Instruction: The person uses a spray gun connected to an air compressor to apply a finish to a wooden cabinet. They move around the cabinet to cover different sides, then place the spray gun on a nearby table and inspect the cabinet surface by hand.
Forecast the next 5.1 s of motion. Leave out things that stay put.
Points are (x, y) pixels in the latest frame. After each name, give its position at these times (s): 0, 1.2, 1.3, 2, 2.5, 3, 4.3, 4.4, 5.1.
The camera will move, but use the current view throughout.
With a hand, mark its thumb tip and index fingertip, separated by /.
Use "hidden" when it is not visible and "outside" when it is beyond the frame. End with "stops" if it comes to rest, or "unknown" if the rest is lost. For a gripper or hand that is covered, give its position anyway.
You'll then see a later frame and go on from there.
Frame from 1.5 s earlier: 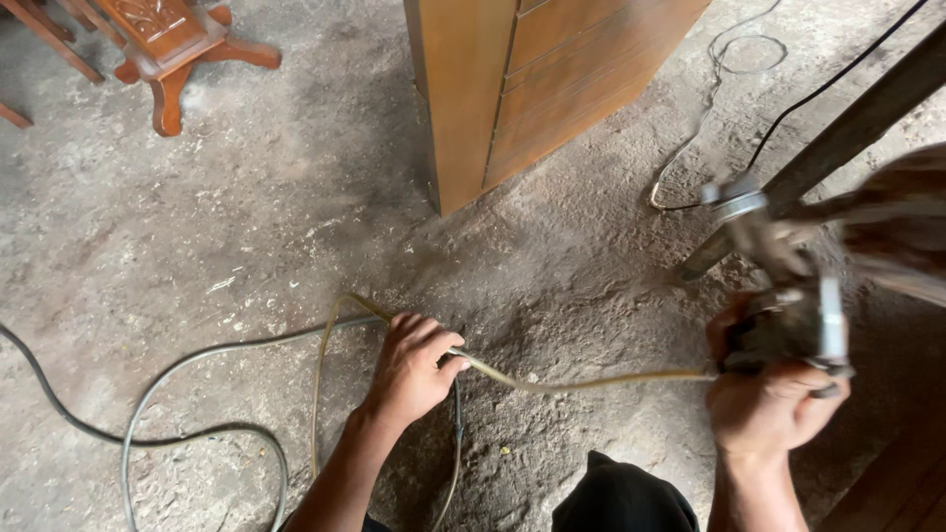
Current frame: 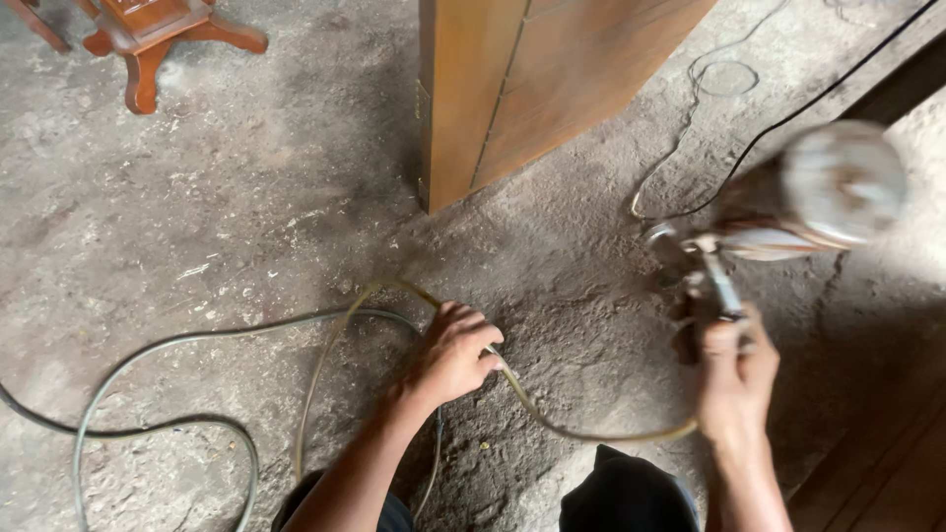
metal spray gun with paint cup: (746, 236) (593, 254) (590, 255) (561, 255) (573, 253) (583, 254) (596, 252) (611, 246) (578, 255)
long yellow and grey air hose: (387, 282) (373, 298) (376, 297) (410, 299) (421, 294) (428, 294) (423, 293) (423, 292) (415, 291)
left hand: (501, 363)/(499, 348) (479, 374)/(490, 361) (479, 378)/(491, 361) (482, 393)/(494, 362) (493, 382)/(500, 352) stops
right hand: (724, 318)/(699, 306) (574, 310)/(580, 332) (570, 310)/(578, 332) (556, 313)/(576, 314) (570, 310)/(588, 305) (577, 307)/(595, 308) (585, 304)/(594, 311) (595, 302)/(598, 309) (568, 312)/(591, 306)

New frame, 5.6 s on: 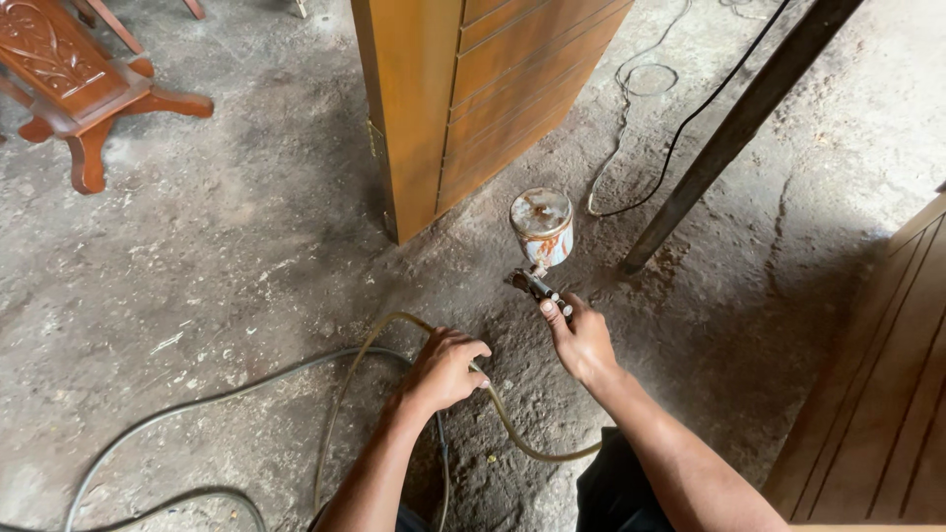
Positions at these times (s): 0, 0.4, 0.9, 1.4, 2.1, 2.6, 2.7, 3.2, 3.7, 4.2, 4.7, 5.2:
metal spray gun with paint cup: (541, 254) (606, 224) (661, 222) (619, 219) (618, 217) (611, 221) (610, 222) (608, 225) (580, 332) hidden outside outside
long yellow and grey air hose: (398, 315) (391, 310) (391, 307) (382, 320) (383, 320) (384, 319) (385, 320) (376, 317) outside hidden outside outside
left hand: (486, 382)/(486, 356) (484, 371)/(482, 348) (489, 372)/(492, 350) (465, 381)/(486, 359) (466, 380)/(484, 354) (466, 384)/(483, 357) (465, 383)/(482, 357) (461, 376)/(469, 361) outside unknown
right hand: (542, 303)/(559, 302) (592, 273)/(598, 284) (632, 274)/(630, 276) (605, 267)/(607, 275) (602, 265)/(607, 272) (593, 268)/(604, 272) (592, 269)/(602, 274) (593, 276)/(598, 282) (580, 447)/(582, 401) unknown

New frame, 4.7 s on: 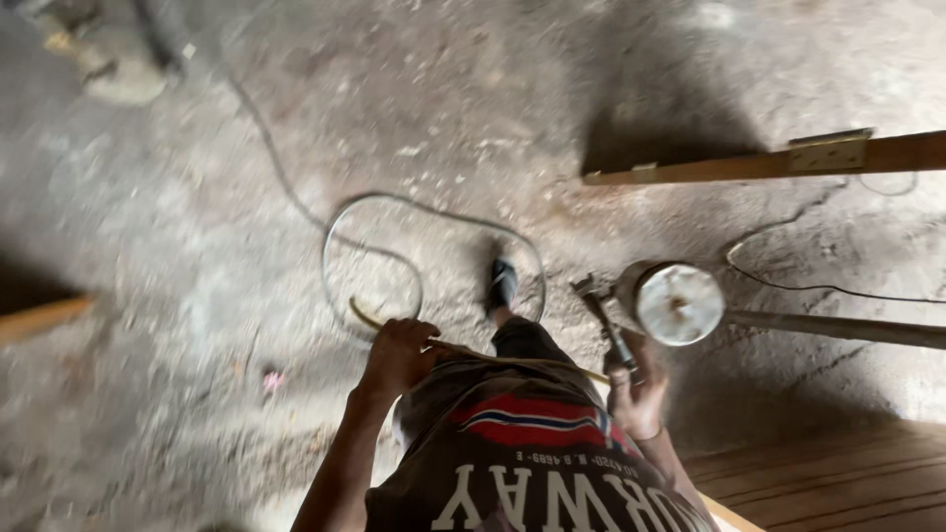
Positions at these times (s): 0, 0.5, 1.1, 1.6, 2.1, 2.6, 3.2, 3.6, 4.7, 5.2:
metal spray gun with paint cup: (647, 312) (661, 96) outside outside (689, 51) outside outside outside outside outside
long yellow and grey air hose: (362, 315) (385, 156) (439, 57) outside (607, 48) (594, 49) (568, 25) (551, 36) (425, 90) (378, 142)
left hand: (446, 350)/(436, 339) (485, 138)/(485, 115) outside outside outside outside outside outside outside/(375, 9) (303, 56)/(293, 68)
right hand: (618, 364)/(621, 329) (635, 142)/(639, 133) outside outside/(714, 8) (657, 1)/(657, 34) outside outside outside outside outside

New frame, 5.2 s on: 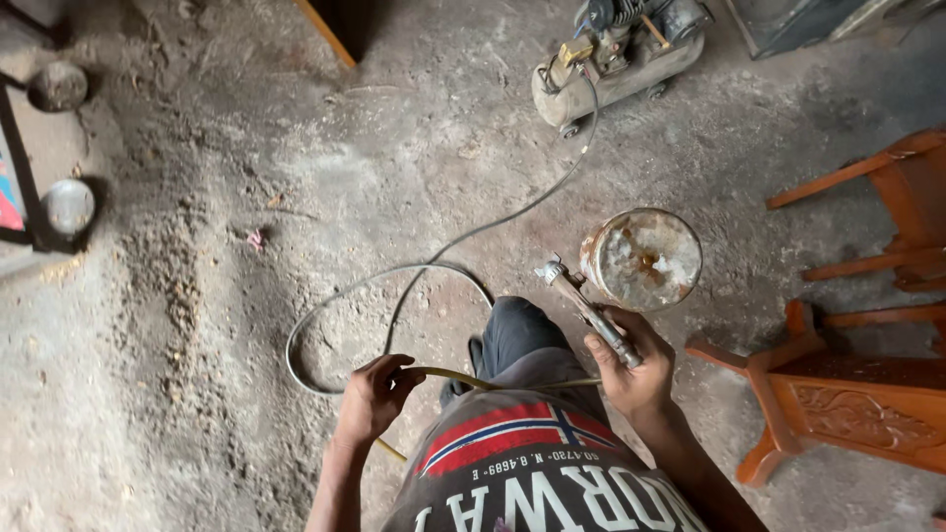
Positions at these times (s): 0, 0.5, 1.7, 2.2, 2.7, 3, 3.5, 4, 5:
metal spray gun with paint cup: (618, 278) (576, 81) outside outside outside outside outside outside outside
long yellow and grey air hose: (440, 372) (428, 243) outside outside outside stops
left hand: (419, 376)/(410, 360) (429, 180)/(422, 163) outside outside outside outside outside outside outside
right hand: (591, 334)/(605, 312) (559, 129)/(572, 115) outside outside outside outside outside outside outside

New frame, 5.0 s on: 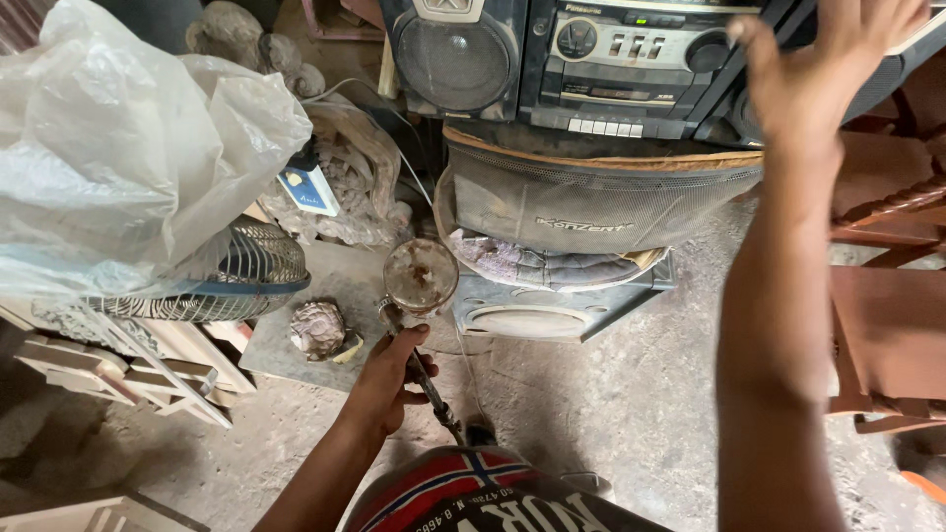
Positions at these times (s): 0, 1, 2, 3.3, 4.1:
metal spray gun with paint cup: (415, 301) (271, 449) outside outside outside
left hand: (420, 329)/(421, 338) (292, 478)/(303, 476) outside outside outside
right hand: (732, 36)/outside (350, 518)/(350, 488) outside/(298, 531) (391, 336)/(391, 314) (284, 440)/(271, 429)

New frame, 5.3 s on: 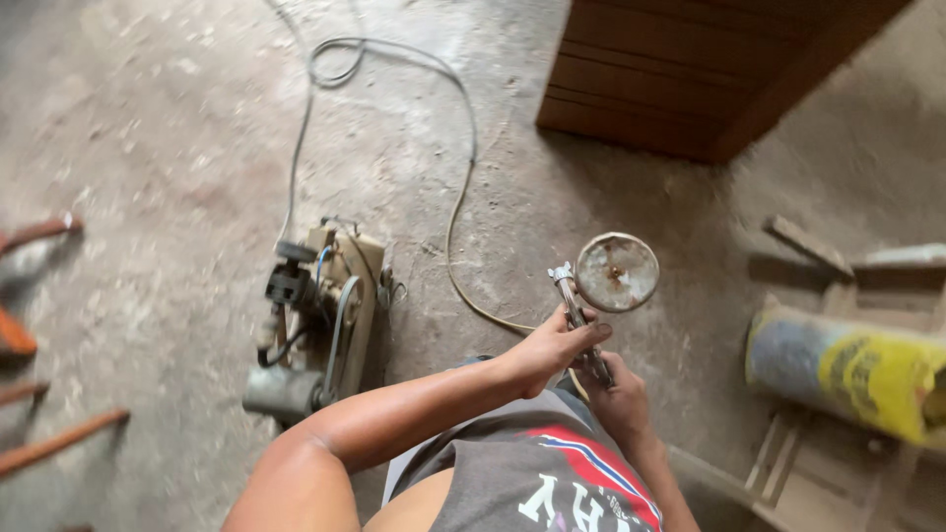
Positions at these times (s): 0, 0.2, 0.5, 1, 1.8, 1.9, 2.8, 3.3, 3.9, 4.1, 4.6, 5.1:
metal spray gun with paint cup: (599, 296) (585, 267) (573, 284) (563, 292) (608, 269) (620, 271) (778, 212) (711, 205) (833, 320) outside (829, 465) (743, 420)
left hand: (605, 330)/(596, 316) (597, 312)/(594, 307) (606, 322)/(601, 320) (607, 329)/(605, 320) (652, 306)/(637, 291) (656, 301)/(646, 290) (796, 266)/(779, 267) (723, 247)/(721, 256) (782, 348)/(778, 321) (812, 391)/(818, 350) (761, 432)/(749, 414) (758, 434)/(750, 418)
right hand: (583, 371)/(593, 358) (609, 353)/(608, 341) (644, 363)/(641, 339) (665, 353)/(663, 332) (703, 346)/(698, 311) (718, 347)/(719, 318) (804, 353)/(820, 335) (750, 342)/(771, 324) (779, 344)/(806, 331) (929, 425)/(923, 429) (799, 449)/(805, 449) (757, 417)/(766, 421)

